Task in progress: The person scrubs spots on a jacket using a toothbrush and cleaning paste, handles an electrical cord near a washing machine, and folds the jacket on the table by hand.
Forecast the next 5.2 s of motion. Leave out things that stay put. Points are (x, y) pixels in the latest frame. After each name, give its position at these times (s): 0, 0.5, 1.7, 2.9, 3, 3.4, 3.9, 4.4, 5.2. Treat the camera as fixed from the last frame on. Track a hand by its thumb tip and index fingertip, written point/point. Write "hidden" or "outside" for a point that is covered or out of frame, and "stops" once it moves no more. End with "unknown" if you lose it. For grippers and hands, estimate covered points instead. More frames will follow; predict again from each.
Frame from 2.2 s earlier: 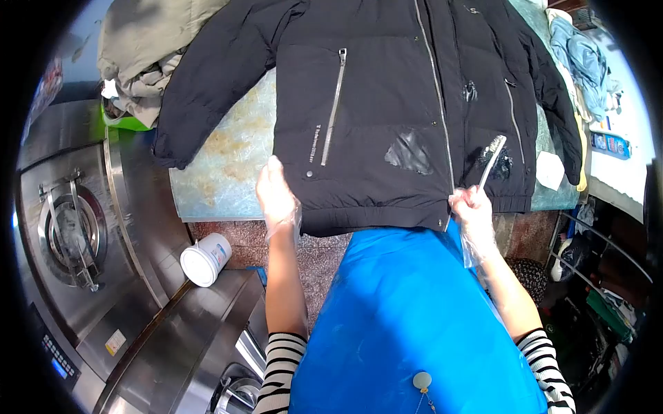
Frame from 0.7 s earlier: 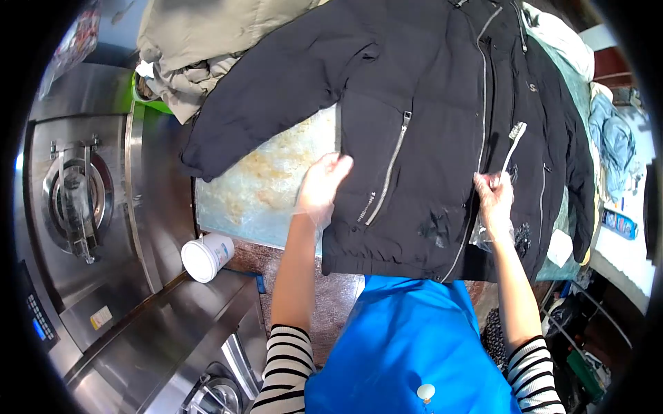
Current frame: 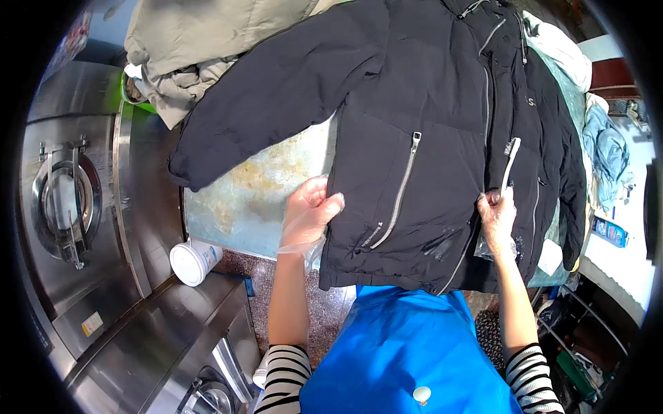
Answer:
white toothbrush: (509, 167) (500, 181) (496, 170) (412, 186) (417, 182) (409, 185) (507, 237) (497, 224) (508, 222)
left hand: (338, 196)/(334, 181) (344, 156)/(327, 152) (336, 135)/(336, 153) (343, 146)/(331, 158) (343, 146)/(331, 158) (343, 145)/(331, 159) (323, 192)/(324, 202) (330, 201)/(331, 214) (326, 206)/(331, 221)
right hand: (483, 194)/(495, 197) (469, 200)/(478, 206) (475, 186)/(482, 195) (428, 215)/(426, 198) (424, 206)/(421, 194) (423, 203)/(416, 190) (489, 252)/(481, 263) (467, 234)/(469, 244) (477, 234)/(481, 247)

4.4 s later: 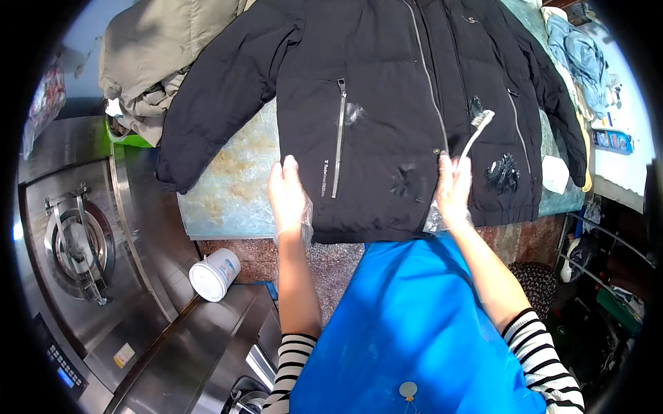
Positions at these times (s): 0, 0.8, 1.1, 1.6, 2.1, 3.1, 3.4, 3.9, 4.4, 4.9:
black jacket: (433, 70) (433, 68) (436, 72) (439, 74) (444, 71) (438, 74) (447, 79) (447, 79) (456, 91) (449, 90)
white toothbrush: (472, 139) (483, 134) (467, 175) (498, 179) (513, 172) (499, 176) (468, 175) (539, 190) (561, 176) (559, 173)
left hand: (289, 156)/(296, 171) (281, 158)/(291, 172) (301, 198)/(308, 199) (287, 207)/(298, 203) (282, 202)/(294, 198) (287, 206)/(302, 207) (287, 214)/(291, 222) (423, 219)/(412, 199) (424, 182)/(427, 196) (421, 180)/(406, 179)
right hand: (442, 158)/(450, 168) (454, 155)/(464, 169) (444, 198)/(453, 206) (464, 204)/(469, 217) (478, 197)/(485, 214) (470, 192)/(477, 205) (449, 206)/(459, 212) (520, 198)/(522, 205) (539, 188)/(539, 195) (538, 183)/(539, 191)

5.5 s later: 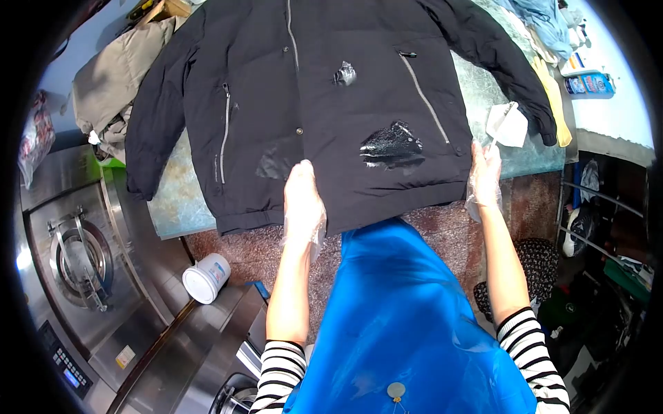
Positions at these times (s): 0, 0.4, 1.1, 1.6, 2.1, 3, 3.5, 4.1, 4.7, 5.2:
black jacket: (307, 60) (308, 62) (309, 60) (308, 59) (307, 61) (303, 59) (295, 79) (299, 69) (297, 68) (296, 63)
white toothbrush: (499, 127) (405, 182) (368, 207) (368, 191) (488, 115) (483, 72) (476, 97) (533, 119) (537, 13) (517, 23)
small white paste tub: (508, 125) (508, 125) (508, 125) (508, 125) (508, 125) (508, 125) (508, 125) (504, 123) (521, 22) (514, 27)
left hand: (304, 162)/(317, 169) (310, 154)/(328, 154) (311, 154)/(316, 159) (312, 157)/(316, 162) (310, 160)/(313, 168) (294, 77)/(297, 97) (278, 93)/(282, 107) (281, 91)/(285, 106) (281, 92)/(280, 99) (277, 25)/(282, 36)
right hand: (476, 142)/(479, 150) (421, 202)/(425, 203) (386, 218)/(396, 232) (387, 202)/(395, 223) (470, 152)/(470, 153) (458, 85)/(465, 100) (454, 113)/(461, 122) (495, 128)/(518, 136) (521, 31)/(535, 29) (491, 28)/(501, 29)

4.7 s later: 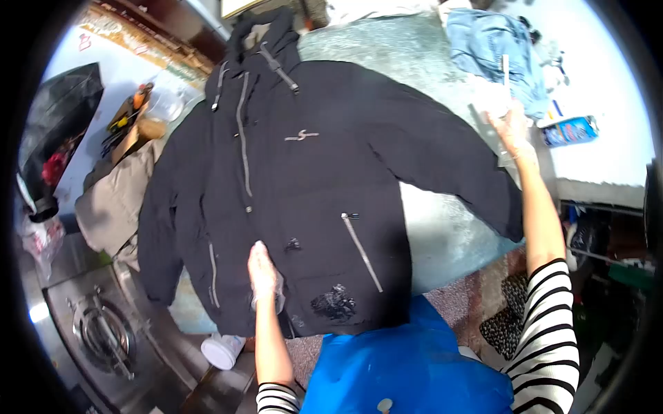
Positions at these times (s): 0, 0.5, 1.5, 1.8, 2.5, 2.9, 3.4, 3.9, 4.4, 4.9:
black jacket: (271, 207) (269, 202) (273, 194) (272, 195) (272, 199) (269, 204) (271, 203) (271, 201) (276, 193) (277, 193)
white toothbrush: (507, 81) (479, 129) (410, 144) (395, 148) (374, 157) (292, 179) (297, 169) (489, 117) (506, 100) (517, 120)
left hand: (261, 244)/(262, 243) (242, 184)/(250, 187) (253, 169)/(258, 183) (253, 169)/(256, 180) (259, 168)/(258, 185) (262, 169)/(258, 183) (261, 167)/(261, 176) (259, 167)/(260, 181) stops
right hand: (488, 114)/(505, 102) (448, 149)/(461, 141) (386, 170)/(406, 178) (384, 170)/(397, 172) (376, 186)/(380, 174) (311, 192)/(300, 178) (309, 182)/(306, 173) (493, 131)/(494, 120) (501, 112)/(502, 112) (525, 126)/(525, 125)

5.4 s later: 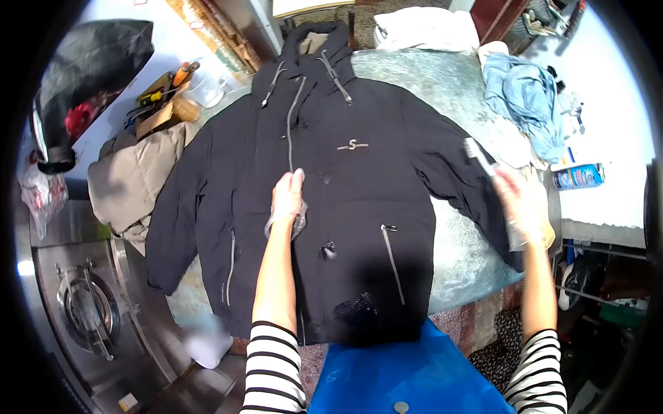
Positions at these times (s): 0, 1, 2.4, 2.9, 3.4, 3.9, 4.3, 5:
black jacket: (306, 209) (317, 209) (314, 204) (312, 216) (313, 213) (302, 207) (286, 201) (328, 199)
white toothbrush: (485, 164) (333, 190) (401, 116) (375, 108) (347, 138) (335, 141) (480, 175) (550, 267)
left hand: (300, 170)/(296, 181) (296, 171)/(298, 183) (294, 112)/(290, 120) (292, 117)/(291, 124) (294, 117)/(292, 125) (294, 116)/(292, 126) (288, 127)/(291, 144) (286, 290)/(276, 285)
right hand: (497, 180)/(497, 172) (350, 205)/(344, 194) (400, 136)/(405, 130) (384, 131)/(383, 110) (359, 151)/(351, 142) (346, 150)/(345, 148) (474, 189)/(479, 202) (530, 261)/(529, 270)

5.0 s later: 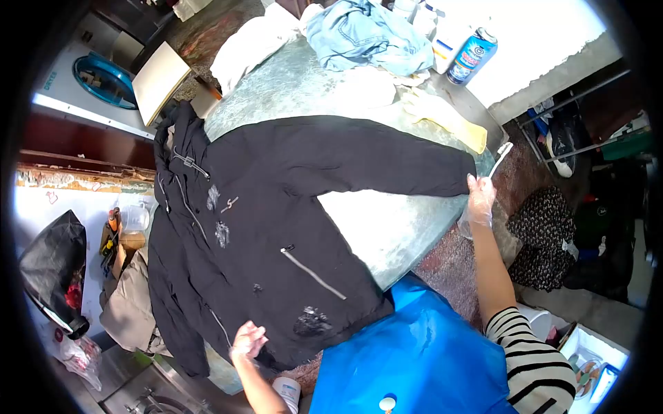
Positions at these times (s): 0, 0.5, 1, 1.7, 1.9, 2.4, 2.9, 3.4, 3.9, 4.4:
black jacket: (230, 254) (219, 255) (235, 238) (230, 237) (230, 237) (230, 237) (230, 237) (230, 237) (224, 244) (232, 237)
white toothbrush: (495, 167) (491, 171) (492, 158) (445, 175) (442, 175) (438, 179) (446, 172) (495, 177) (486, 196) (506, 187)
left hand: (262, 328)/(252, 328) (241, 263)/(226, 244) (350, 216)/(335, 186) (435, 199)/(411, 157) stops
right hand: (467, 176)/(473, 184) (470, 177)/(472, 191) (480, 167)/(480, 178) (453, 193)/(448, 179) (451, 193)/(445, 181) (449, 194)/(443, 183) (456, 185)/(450, 173) (481, 188)/(481, 196) (460, 209)/(471, 213) (477, 201)/(491, 208)

